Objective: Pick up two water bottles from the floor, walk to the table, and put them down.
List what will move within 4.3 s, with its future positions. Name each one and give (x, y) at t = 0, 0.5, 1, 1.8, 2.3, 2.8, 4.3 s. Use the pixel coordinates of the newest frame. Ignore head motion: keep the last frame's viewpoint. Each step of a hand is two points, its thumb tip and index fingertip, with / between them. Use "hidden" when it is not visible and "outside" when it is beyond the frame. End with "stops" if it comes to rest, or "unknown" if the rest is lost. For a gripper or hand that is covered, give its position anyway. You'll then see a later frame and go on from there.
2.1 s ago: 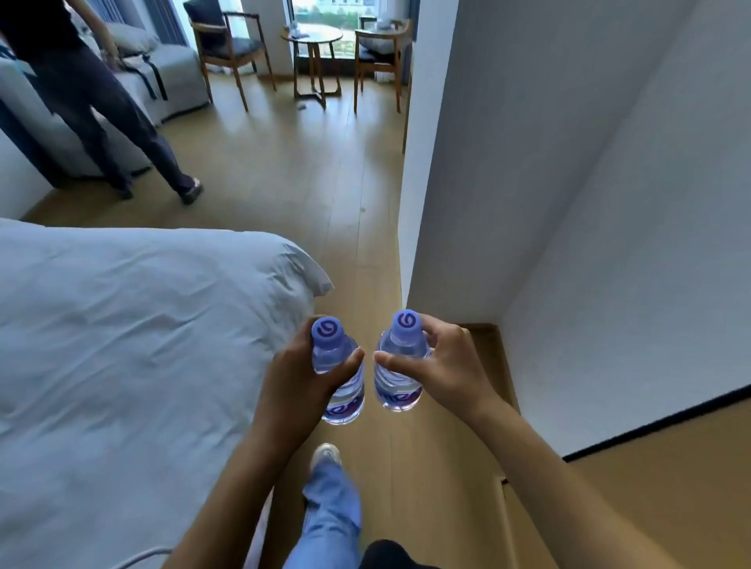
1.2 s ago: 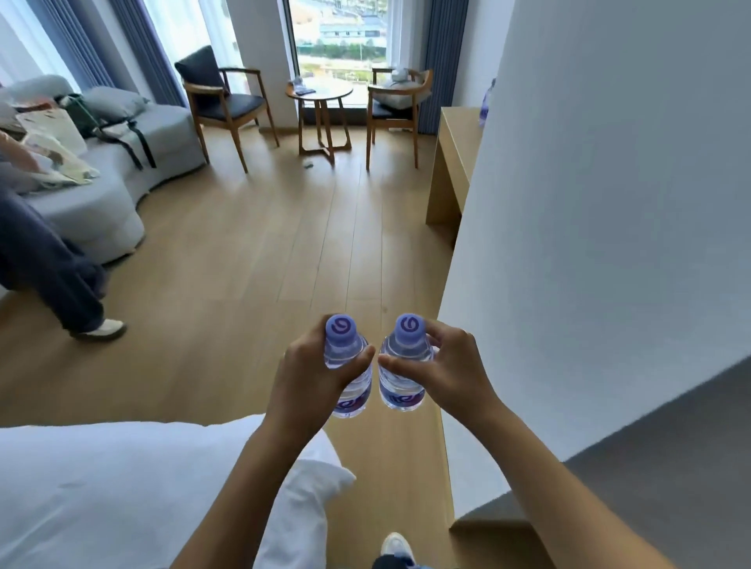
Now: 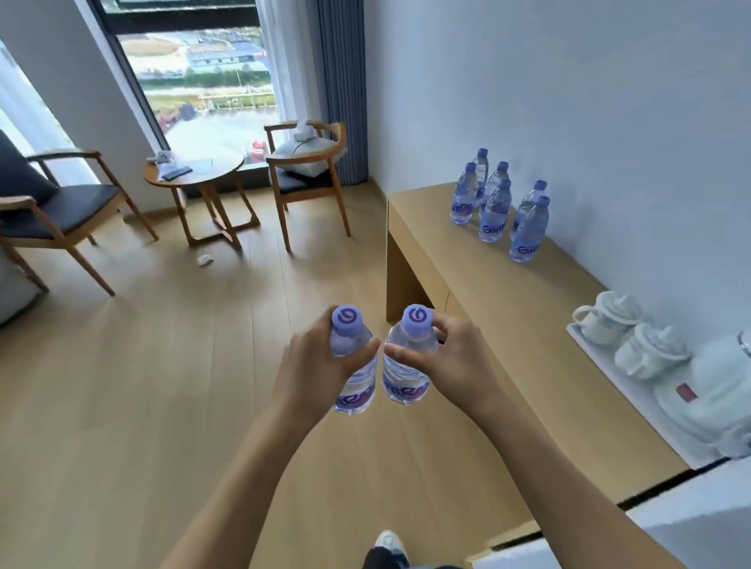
clear water bottle with blue cap: (352, 361) (360, 217) (412, 173) (463, 190) (463, 190) (456, 172) hidden
clear water bottle with blue cap: (408, 355) (392, 215) (436, 176) (485, 187) (485, 191) (479, 186) hidden
left hand: (375, 339)/(356, 328) (378, 210)/(365, 203) (428, 175)/(423, 166) (473, 198)/(468, 191) (472, 200)/(478, 187) (472, 200)/(485, 193) outside
right hand: (383, 345)/(398, 329) (382, 215)/(394, 211) (430, 182)/(442, 184) (479, 203)/(492, 194) (477, 204)/(506, 205) (470, 221)/(502, 230) unknown

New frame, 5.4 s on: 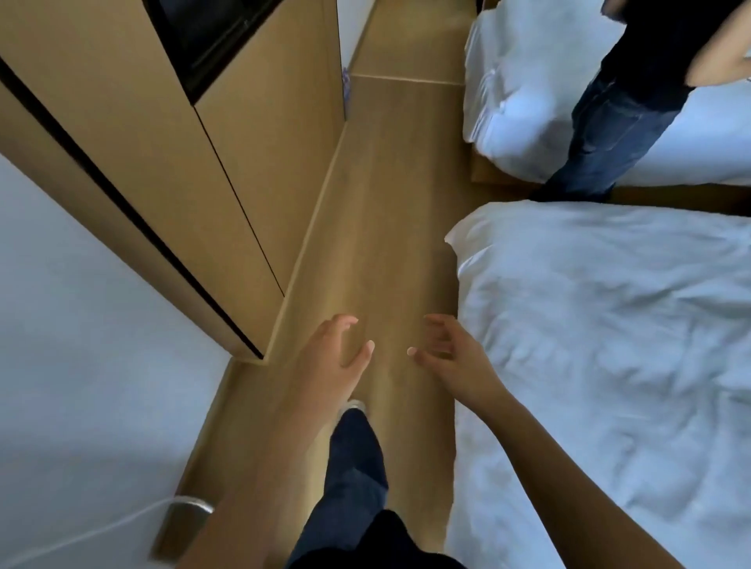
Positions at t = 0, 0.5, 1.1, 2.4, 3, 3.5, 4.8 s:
left hand: (372, 338)/(358, 313) (349, 141)/(342, 136) (372, 29)/(366, 28) outside outside outside (356, 7)/(351, 11)
right hand: (406, 346)/(423, 315) (385, 154)/(398, 145) (393, 46)/(402, 44) outside outside outside outside/(352, 2)

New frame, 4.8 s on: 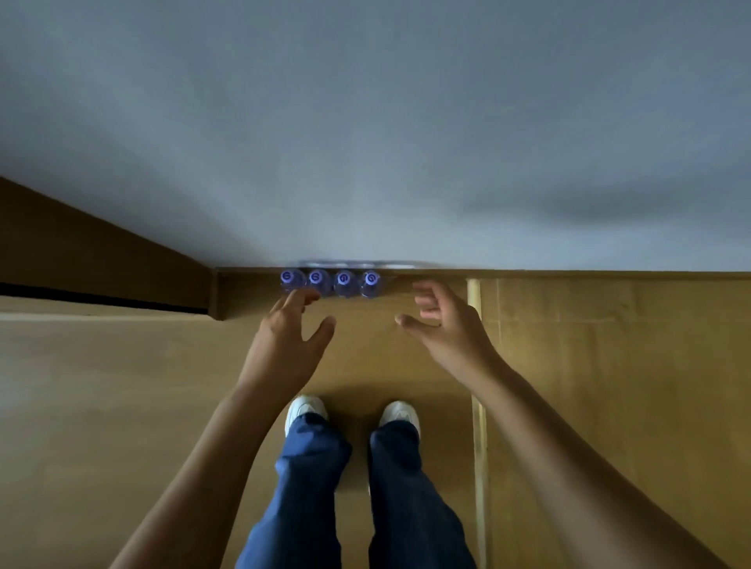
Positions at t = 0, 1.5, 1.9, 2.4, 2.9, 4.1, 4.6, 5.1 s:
clear water bottle with blue cap: (345, 283) (351, 290) (329, 305) outside hidden hidden hidden hidden
clear water bottle with blue cap: (370, 283) (375, 289) (361, 300) (5, 427) hidden hidden hidden hidden
left hand: (332, 317)/(318, 294) (361, 293)/(356, 281) (340, 301)/(330, 291) outside unknown
right hand: (396, 315)/(412, 283) (364, 296)/(372, 284) (346, 309)/(353, 288) outside unknown

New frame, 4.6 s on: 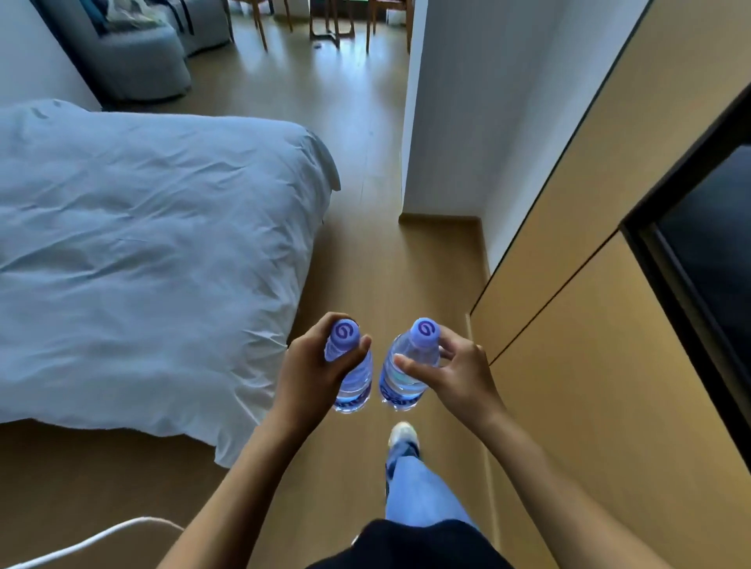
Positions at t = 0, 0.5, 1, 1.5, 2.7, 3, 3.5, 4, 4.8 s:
clear water bottle with blue cap: (349, 366) (353, 143) (332, 50) (334, 5) outside outside outside outside outside
clear water bottle with blue cap: (410, 365) (388, 120) (354, 31) outside outside outside outside outside outside
left hand: (369, 340)/(355, 334) (363, 117)/(354, 120) (340, 32)/(334, 31) outside outside outside outside outside outside
right hand: (394, 358)/(406, 338) (376, 133)/(382, 126) (348, 43)/(354, 49) outside/(352, 3) outside outside outside outside outside

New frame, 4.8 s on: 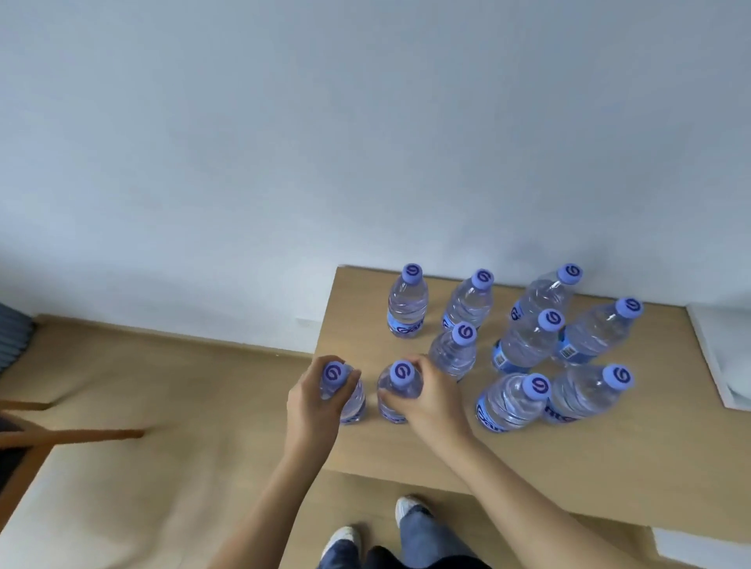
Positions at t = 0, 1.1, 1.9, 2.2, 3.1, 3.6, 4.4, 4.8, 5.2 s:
clear water bottle with blue cap: (344, 393) (360, 475) hidden hidden hidden hidden hidden hidden hidden
clear water bottle with blue cap: (399, 391) (426, 467) hidden hidden hidden hidden hidden hidden hidden
left hand: (356, 376)/(347, 373) outside outside outside unknown
right hand: (382, 390)/(396, 374) outside outside outside unknown

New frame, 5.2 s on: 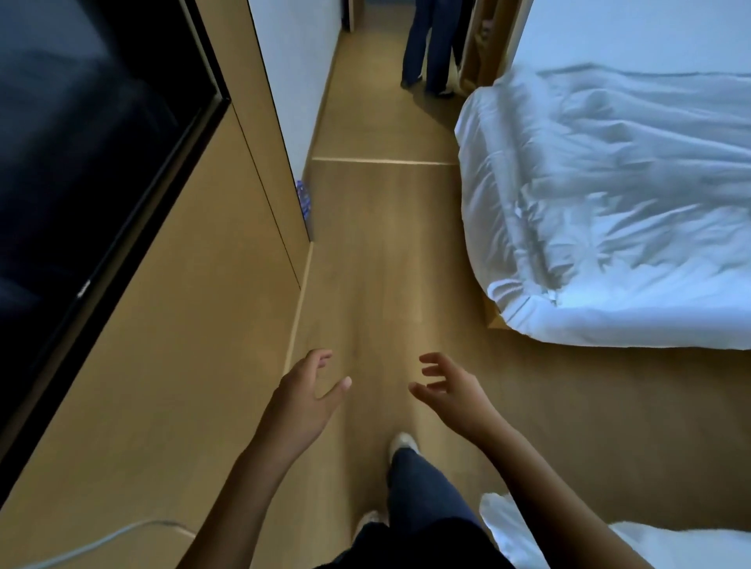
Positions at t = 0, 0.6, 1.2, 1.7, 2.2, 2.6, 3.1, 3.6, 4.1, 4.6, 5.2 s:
clear water bottle with blue cap: hidden (301, 204) (301, 204) (301, 204) (301, 204) (301, 204) (301, 204) (301, 204) (301, 204) (307, 189) (305, 104)
clear water bottle with blue cap: hidden (303, 195) (303, 195) (303, 195) (303, 195) (303, 195) (303, 195) (303, 195) (303, 194) (306, 177) (297, 89)
left hand: (347, 376)/(333, 349) (358, 154)/(346, 148) (341, 73)/(332, 72) (343, 44)/(333, 49) (321, 42)/(311, 48) (304, 51)/(295, 57) (304, 92)/(297, 99) (312, 162)/(305, 168) (304, 194)/(295, 198) (309, 179)/(301, 182) (302, 87)/(295, 91)
right hand: (408, 382)/(417, 357) (400, 162)/(406, 156) (369, 78)/(373, 76) (363, 43)/(361, 43) (328, 34)/(323, 36) (311, 41)/(306, 45) (306, 74)/(300, 77) (313, 149)/(307, 150) (308, 194)/(301, 190) (311, 176)/(300, 172) (304, 82)/(288, 80)

